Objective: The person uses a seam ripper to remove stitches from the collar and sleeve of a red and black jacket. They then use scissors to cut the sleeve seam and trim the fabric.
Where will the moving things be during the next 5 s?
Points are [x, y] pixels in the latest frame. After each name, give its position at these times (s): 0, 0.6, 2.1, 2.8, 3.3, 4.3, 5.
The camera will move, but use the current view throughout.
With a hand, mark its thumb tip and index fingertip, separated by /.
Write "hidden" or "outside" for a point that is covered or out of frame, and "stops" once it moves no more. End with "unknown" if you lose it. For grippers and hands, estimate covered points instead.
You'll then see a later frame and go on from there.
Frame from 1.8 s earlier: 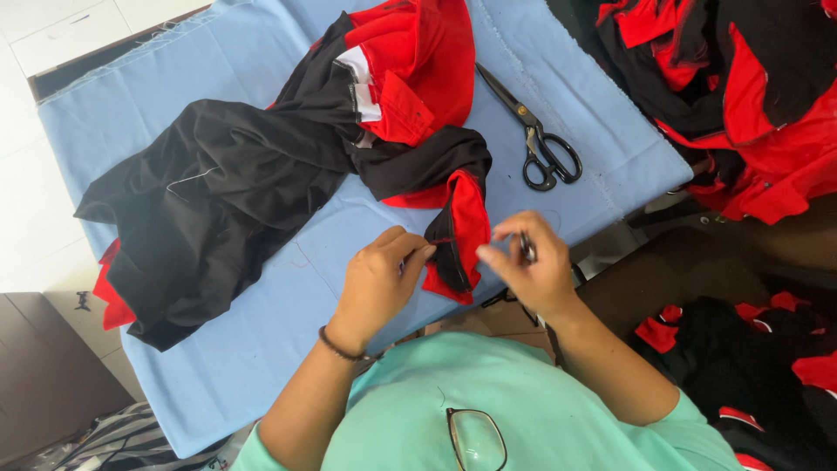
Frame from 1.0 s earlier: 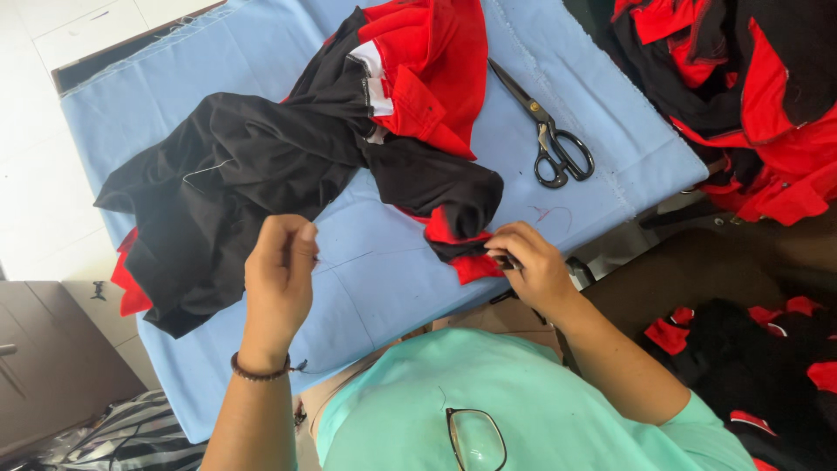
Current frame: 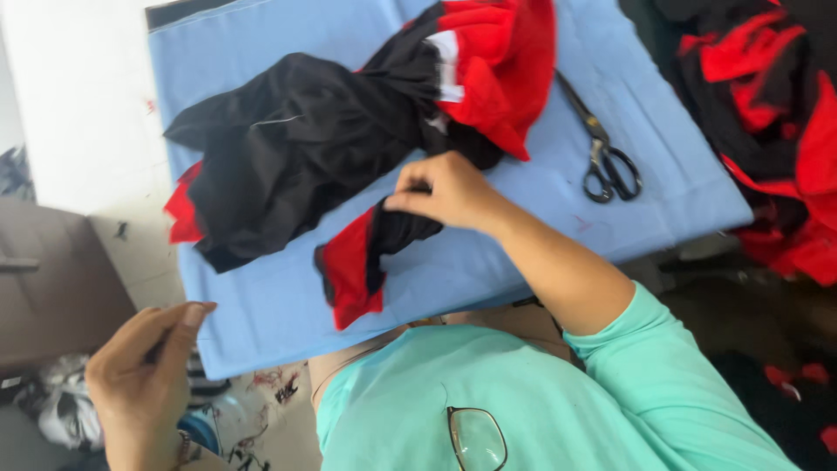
red and black jacket: [366, 124] [339, 138] [331, 143] [364, 120] [390, 114] [390, 109] [380, 110]
small thread snips: [418, 191] [369, 206] [299, 279] [444, 203] [517, 165] stops
left hand: [193, 311]/[204, 308] [94, 404]/[115, 406] [44, 419]/[60, 416] [144, 428]/[133, 422] [346, 211]/[359, 200] [262, 118]/[256, 122] [19, 312]/[23, 316]
right hand: [388, 202]/[402, 199] [353, 225]/[331, 202] [296, 274]/[298, 274] [473, 217]/[455, 194] [500, 165]/[505, 159] [495, 169]/[499, 164] [496, 167]/[502, 166]

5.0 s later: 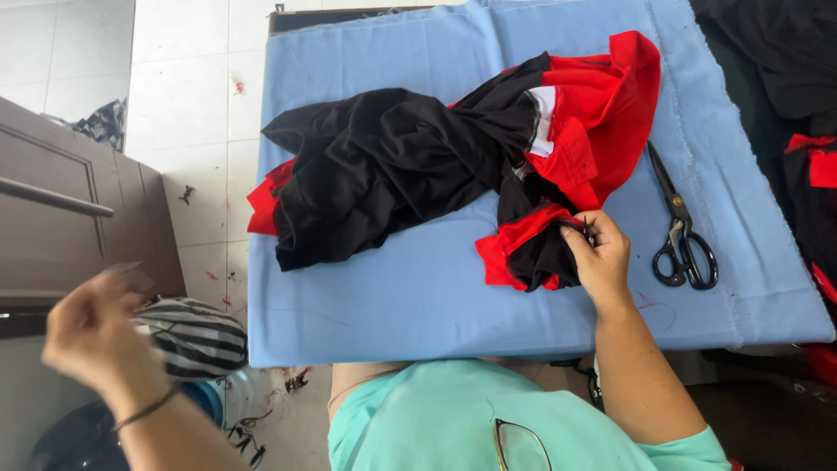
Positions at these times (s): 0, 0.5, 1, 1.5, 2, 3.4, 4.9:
red and black jacket: [464, 150] [467, 146] [473, 148] [480, 143] [461, 153] [442, 161] [453, 165]
small thread snips: [587, 233] [587, 231] [591, 233] [592, 228] [569, 233] [642, 221] [602, 345]
left hand: [111, 273]/[114, 278] [81, 425]/[107, 442] [235, 231]/[226, 223] [204, 263]/[213, 264] [350, 365]/[354, 366] [339, 281]/[350, 282] [554, 359]/[559, 364]
right hand: [567, 229]/[573, 230] [568, 228]/[574, 230] [567, 227]/[574, 225] [571, 227]/[578, 224] [536, 223]/[552, 215] [615, 221]/[624, 215] [590, 346]/[596, 335]

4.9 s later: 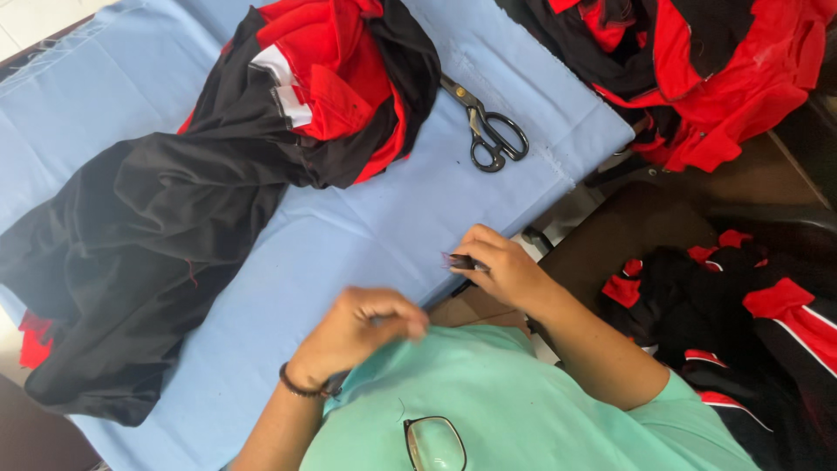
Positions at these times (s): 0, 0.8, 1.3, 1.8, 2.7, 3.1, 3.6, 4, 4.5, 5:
red and black jacket: [229, 177] [229, 177] [229, 177] [215, 176] [263, 243] [254, 237] [260, 235] [261, 231] [257, 234] [263, 237]
small thread snips: [464, 263] [477, 287] [419, 360] [335, 69] [475, 201] [475, 211] [484, 210] [484, 211] [462, 200] [448, 172]
left hand: [413, 316]/[417, 319] [363, 322]/[364, 313] [366, 391]/[369, 394] unknown
right hand: [456, 269]/[454, 258] [463, 293]/[472, 274] [397, 370]/[372, 367] [312, 92]/[323, 80] [456, 204]/[442, 203] [452, 211]/[445, 206] [459, 213]/[450, 208] [458, 211]/[452, 208] [425, 198]/[421, 191] [420, 168]/[430, 177]

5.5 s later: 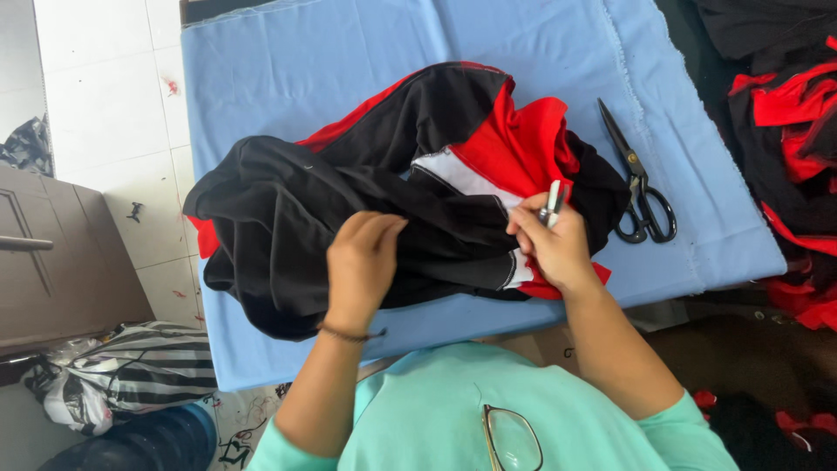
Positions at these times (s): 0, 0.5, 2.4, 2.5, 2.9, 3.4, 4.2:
red and black jacket: [399, 203] [410, 196] hidden [341, 31] [424, 119] [416, 104] [395, 137]
small thread snips: [553, 203] [559, 202] hidden hidden [679, 83] [617, 132] [505, 219]
left hand: [397, 219]/[397, 218] [324, 248]/[337, 252] unknown

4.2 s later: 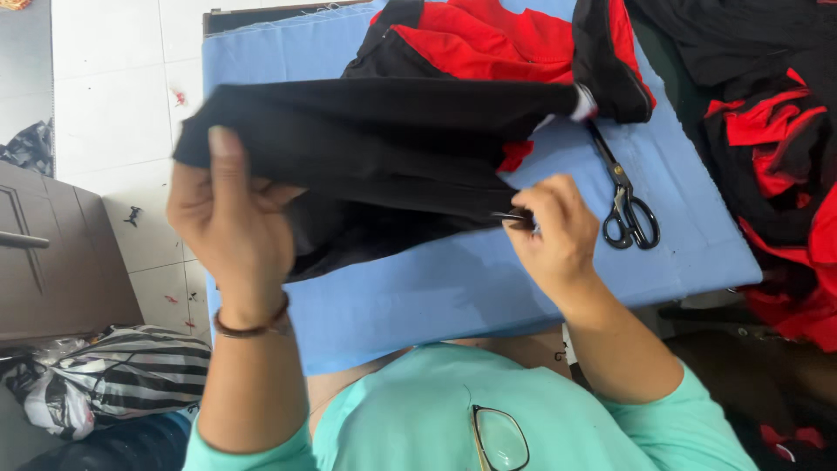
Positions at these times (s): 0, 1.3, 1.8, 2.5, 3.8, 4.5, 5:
red and black jacket: [418, 137] [409, 181] [412, 183] [412, 182] [410, 179] [419, 164] [416, 168]
small thread snips: [515, 217] [562, 340] [466, 312] [504, 326] hidden [478, 302] [424, 282]
left hand: [241, 144]/[251, 126] [349, 269]/[339, 259] [400, 328]/[404, 325] [440, 302]/[435, 296] [424, 301]/[429, 307] [363, 277]/[375, 264] [401, 293]/[398, 270]
right hand: [531, 212]/[519, 211] [531, 338]/[536, 344] [453, 311]/[463, 307] [469, 327]/[474, 329] [451, 297]/[447, 288] [455, 318]/[453, 283] [421, 284]/[420, 271]

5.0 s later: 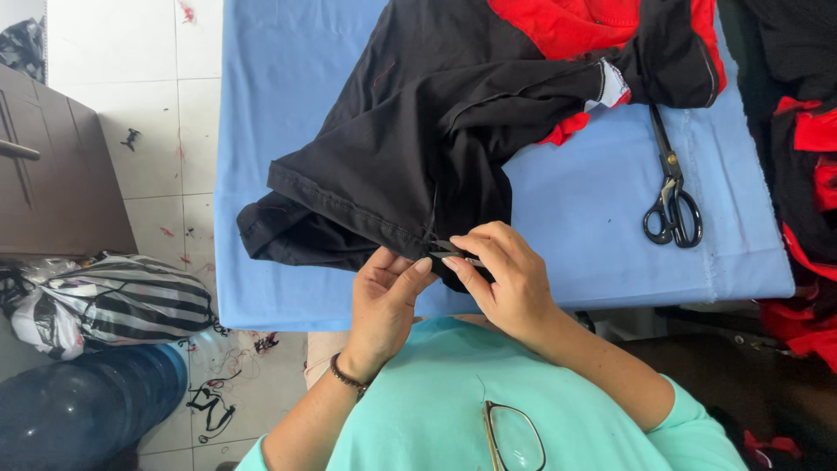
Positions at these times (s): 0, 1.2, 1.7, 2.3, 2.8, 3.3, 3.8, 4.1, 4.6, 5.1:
red and black jacket: [458, 124] [453, 128] [473, 91] [463, 128] [460, 124] [457, 127] [457, 124] [460, 126] [462, 120] [486, 106]
small thread snips: [456, 253] [449, 255] [459, 264] [496, 286] [470, 272] [458, 275] [457, 355] [489, 311] [467, 279] [537, 215]
left hand: [427, 262]/[425, 235] [441, 270]/[435, 244] [439, 270]/[428, 274] [440, 277]/[437, 251] [442, 277]/[440, 252] [434, 278]/[438, 256] [423, 275]/[428, 252] [415, 271]/[432, 254] [408, 257]/[406, 240] [429, 222]/[431, 232]
right hand: [452, 254]/[453, 240] [446, 257]/[450, 244] [436, 278]/[448, 227] [466, 291]/[473, 273] [466, 275]/[469, 256] [461, 283]/[462, 265] [441, 339]/[443, 339] [446, 311]/[461, 287] [463, 265]/[454, 262] [499, 209]/[496, 195]

